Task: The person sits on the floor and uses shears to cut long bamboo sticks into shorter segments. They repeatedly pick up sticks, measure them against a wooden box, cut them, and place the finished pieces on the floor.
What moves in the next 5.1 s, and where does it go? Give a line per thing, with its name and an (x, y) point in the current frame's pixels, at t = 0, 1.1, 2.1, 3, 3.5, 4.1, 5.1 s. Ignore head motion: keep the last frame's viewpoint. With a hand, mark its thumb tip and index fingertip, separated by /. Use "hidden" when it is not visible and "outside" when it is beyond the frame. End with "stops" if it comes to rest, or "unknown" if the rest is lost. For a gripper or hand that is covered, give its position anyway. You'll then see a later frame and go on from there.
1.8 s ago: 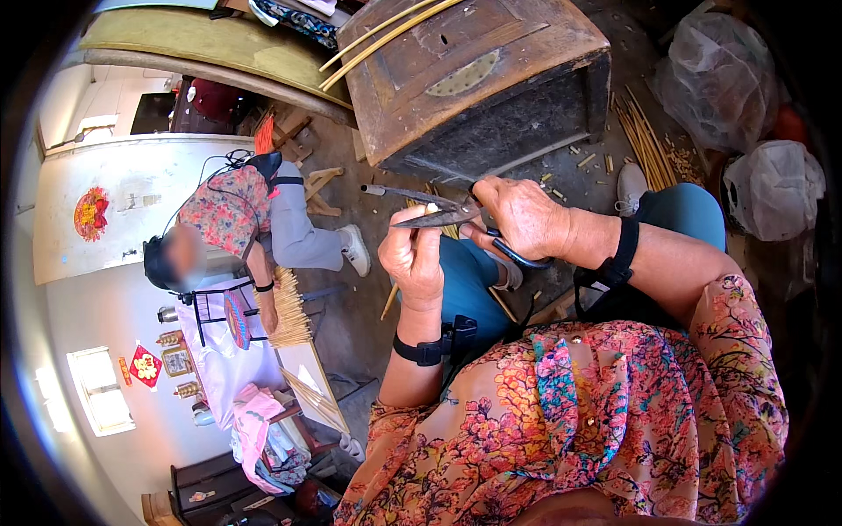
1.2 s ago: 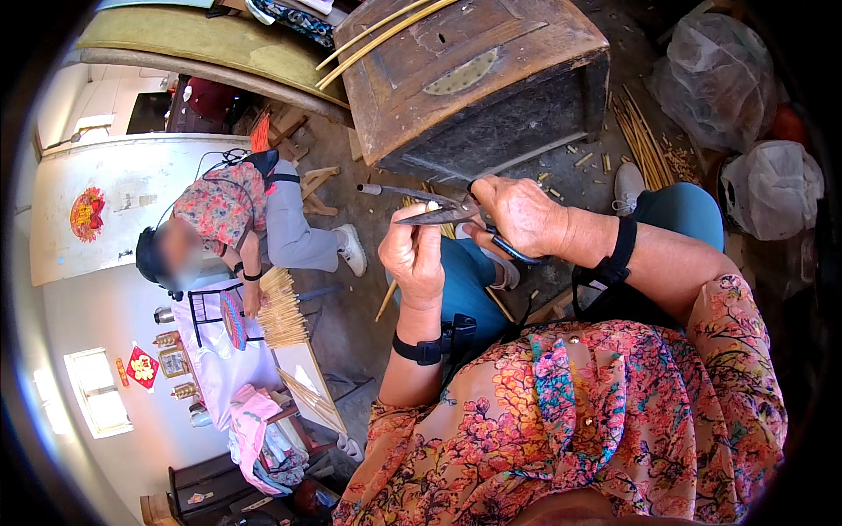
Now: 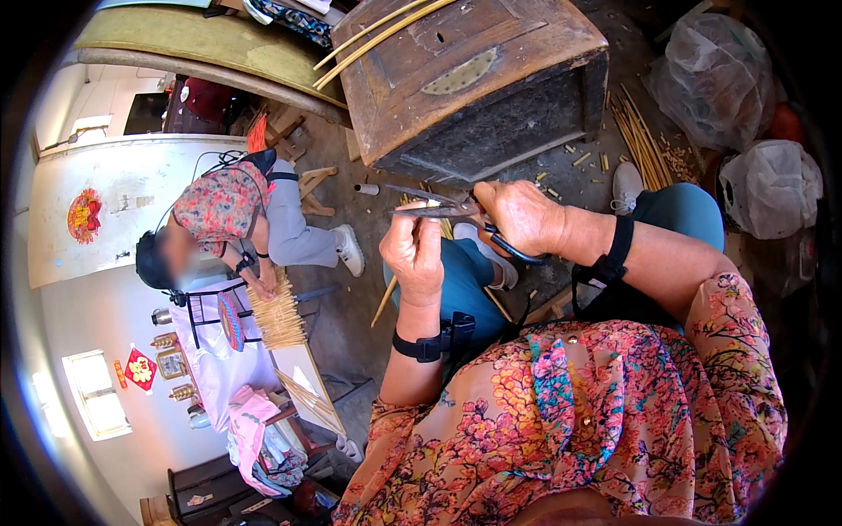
black-handled metal shears: (470, 209) (481, 182) (459, 204) (464, 200) (476, 150) (484, 127) (485, 186)
bamboo stick with reddish mark: (400, 267) (402, 259) (399, 253) (397, 258) (388, 238) (298, 271) (406, 225)
left hand: (434, 212)/(430, 204) (447, 207)/(440, 197) (421, 214)/(418, 207) (418, 211)/(419, 201) (390, 217)/(401, 217) (160, 387)/(149, 374) (260, 286)/(257, 284)
right hand: (485, 228)/(491, 204) (478, 200)/(492, 190) (471, 222)/(482, 190) (472, 201)/(488, 191) (464, 171)/(492, 175) (477, 160)/(490, 154) (483, 199)/(485, 178)

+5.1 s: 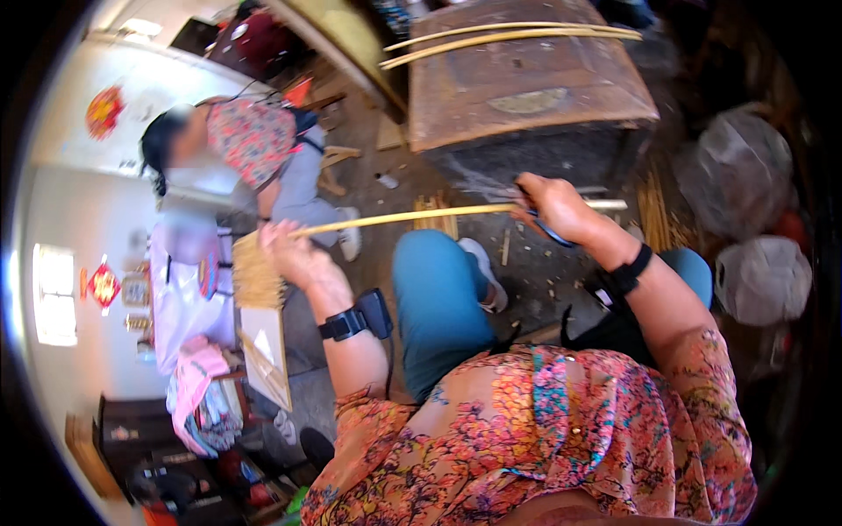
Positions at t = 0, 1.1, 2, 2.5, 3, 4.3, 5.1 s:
black-handled metal shears: (522, 201) (542, 151) (517, 193) (518, 194) (518, 192) (517, 202) (531, 170)
bamboo stick with reddish mark: (441, 213) (454, 220) (425, 236) (428, 235) stops
left hand: (271, 228)/(267, 225) (442, 231)/(445, 220) (469, 175)/(471, 168) (475, 181)/(475, 170) (481, 184)/(483, 173) (493, 186)/(497, 181) (477, 187)/(482, 183)
right hand: (517, 212)/(524, 195) (534, 182)/(534, 179) (507, 222)/(535, 203) (505, 218)/(535, 200) (503, 220)/(533, 196) (517, 218)/(532, 203) (517, 188)/(536, 196)

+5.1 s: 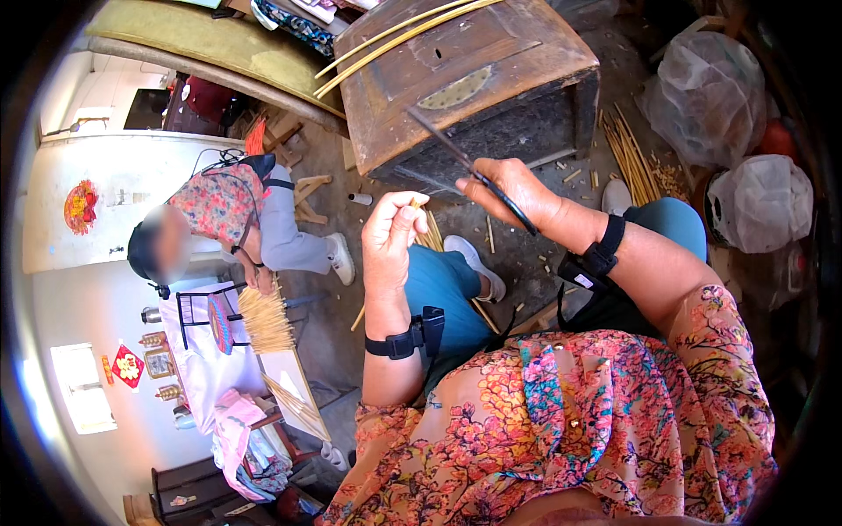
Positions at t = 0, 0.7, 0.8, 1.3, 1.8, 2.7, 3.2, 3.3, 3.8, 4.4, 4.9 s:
black-handled metal shears: (470, 167) (450, 208) (451, 208) (453, 207) (464, 182) (497, 154) (475, 182) (474, 179) (479, 153) stops
bamboo stick with reddish mark: (385, 267) (383, 262) (383, 262) (380, 257) (370, 246) hidden hidden hidden hidden hidden hidden
shorter yellow bamboo stick: (400, 36) (400, 36) (400, 36) (400, 36) (400, 36) (400, 36) (400, 36) (400, 36) (400, 36) outside outside
longer yellow bamboo stick: (407, 37) (407, 37) (407, 37) (407, 37) (407, 37) (407, 37) (407, 37) (407, 37) (407, 37) (448, 15) (445, 40)
left hand: (414, 205)/(420, 198) (407, 216)/(407, 210) (409, 218)/(407, 211) (412, 220)/(407, 213) (392, 208)/(395, 198) (378, 246)/(378, 243) (343, 172)/(331, 156) (353, 132)/(341, 113) (409, 46)/(402, 17) (429, 62)/(420, 33) (431, 65)/(436, 55)
right hand: (458, 191)/(485, 191) (451, 227)/(475, 194) (452, 231)/(474, 197) (458, 219)/(480, 189) (463, 191)/(491, 183) (487, 176)/(511, 173) (464, 203)/(488, 188) (462, 199)/(488, 184) (464, 170)/(492, 154) (462, 172)/(485, 151) (466, 166)/(491, 152)

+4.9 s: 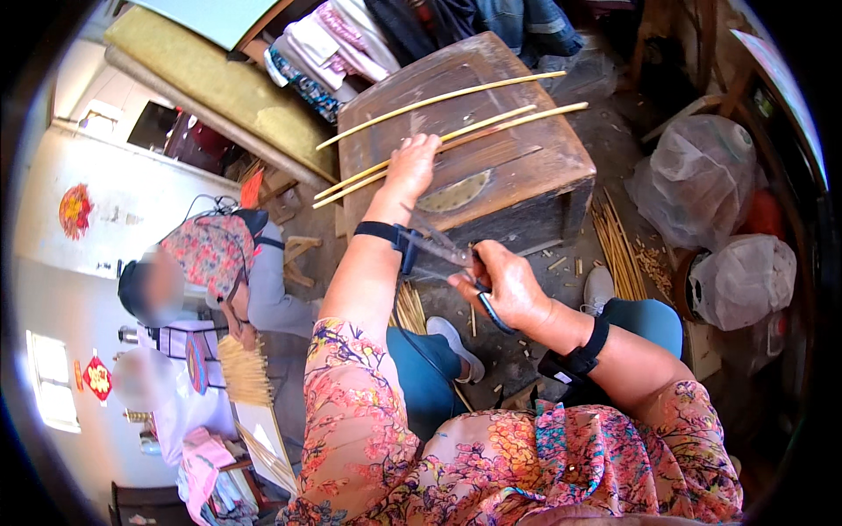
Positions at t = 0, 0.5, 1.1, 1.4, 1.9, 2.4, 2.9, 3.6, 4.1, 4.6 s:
black-handled metal shears: (466, 262) (475, 256) (523, 197) (518, 194) (517, 187) (528, 183) (549, 175) (539, 175) (536, 183) (503, 215)
shorter yellow bamboo stick: (424, 146) (405, 173) (477, 264) (465, 286) (440, 312) (436, 325) (431, 324) (457, 278) (466, 263) (453, 325)
longer yellow bamboo stick: (447, 146) (414, 166) (488, 269) (472, 298) (443, 329) (436, 343) (425, 343) (461, 295) (474, 271) (477, 287)
left hand: (430, 157)/(435, 147) (409, 166)/(420, 151) (454, 286)/(460, 259) (441, 342)/(452, 322) (416, 367)/(421, 357) (410, 365)/(422, 349) (378, 360)/(396, 353) (388, 395)/(396, 388) (395, 373)/(387, 362) (427, 329)/(452, 332)
right hand: (455, 279)/(480, 267) (458, 273)/(482, 263) (486, 218)/(480, 222) (479, 215)/(475, 221) (480, 208)/(474, 213) (490, 200)/(483, 206) (512, 180)/(506, 186) (498, 194)/(489, 202) (490, 206)/(482, 212) (468, 247)/(461, 255)

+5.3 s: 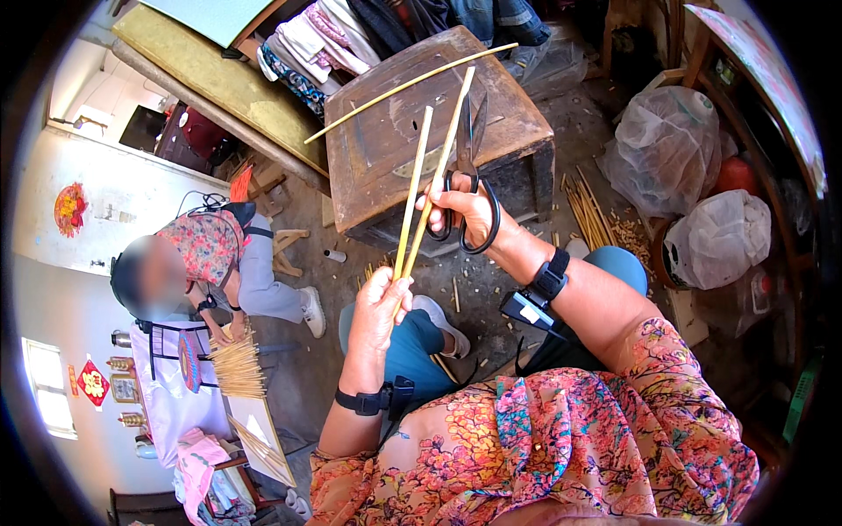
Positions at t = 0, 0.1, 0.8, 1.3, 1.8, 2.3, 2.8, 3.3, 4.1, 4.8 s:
black-handled metal shears: (466, 163) (466, 163) (489, 156) (510, 151) (508, 152) (507, 152) (496, 162) (460, 187) (446, 221) (451, 220)
shorter yellow bamboo stick: (409, 210) (408, 210) (368, 204) (391, 161) (398, 158) (398, 156) (399, 149) (364, 206) (351, 271) (359, 263)
longer yellow bamboo stick: (435, 191) (434, 190) (392, 180) (410, 155) stops
left hand: (405, 278)/(410, 283) (403, 278)/(407, 284) (365, 249)/(364, 252) (399, 163)/(392, 161) (405, 161)/(400, 152) (403, 161)/(397, 148) (392, 155)/(389, 142) (355, 225)/(356, 206) (338, 295)/(337, 280) (350, 283)/(350, 268)
right hand: (435, 191)/(428, 196) (434, 191)/(427, 196) (458, 169)/(451, 175) (477, 163)/(473, 170) unknown

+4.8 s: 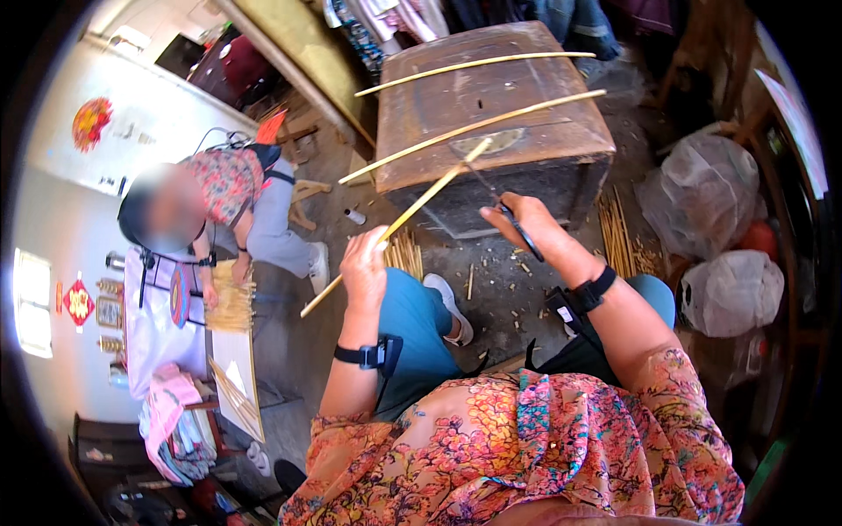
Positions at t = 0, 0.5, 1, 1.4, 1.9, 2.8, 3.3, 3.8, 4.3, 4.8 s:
black-handled metal shears: (500, 205) (488, 211) (513, 199) (520, 196) (482, 252) (466, 262) (453, 272) (440, 245) (438, 241) (440, 248)
shorter yellow bamboo stick: (395, 226) (393, 241) (355, 251) (354, 311) (365, 329) (402, 309) (361, 299) (238, 274) (251, 292) (226, 293)
trimmed yellow bamboo stick: hidden hidden hidden hidden hidden hidden (366, 307) (232, 274) (235, 296) (223, 302)
left hand: (380, 245)/(385, 230) (390, 256)/(388, 243) (360, 236)/(362, 221) (357, 312)/(357, 311) (369, 326)/(368, 330) (411, 305)/(406, 307) (366, 298)/(365, 297) (196, 260)/(195, 256) (178, 271)/(173, 265) (195, 273)/(189, 270)
right hand: (484, 212)/(504, 215) (483, 223)/(506, 223) (495, 203)/(505, 208) (503, 212)/(508, 214) (478, 266)/(477, 250) (463, 277)/(461, 261) (454, 280)/(454, 264) (441, 265)/(455, 252) stops

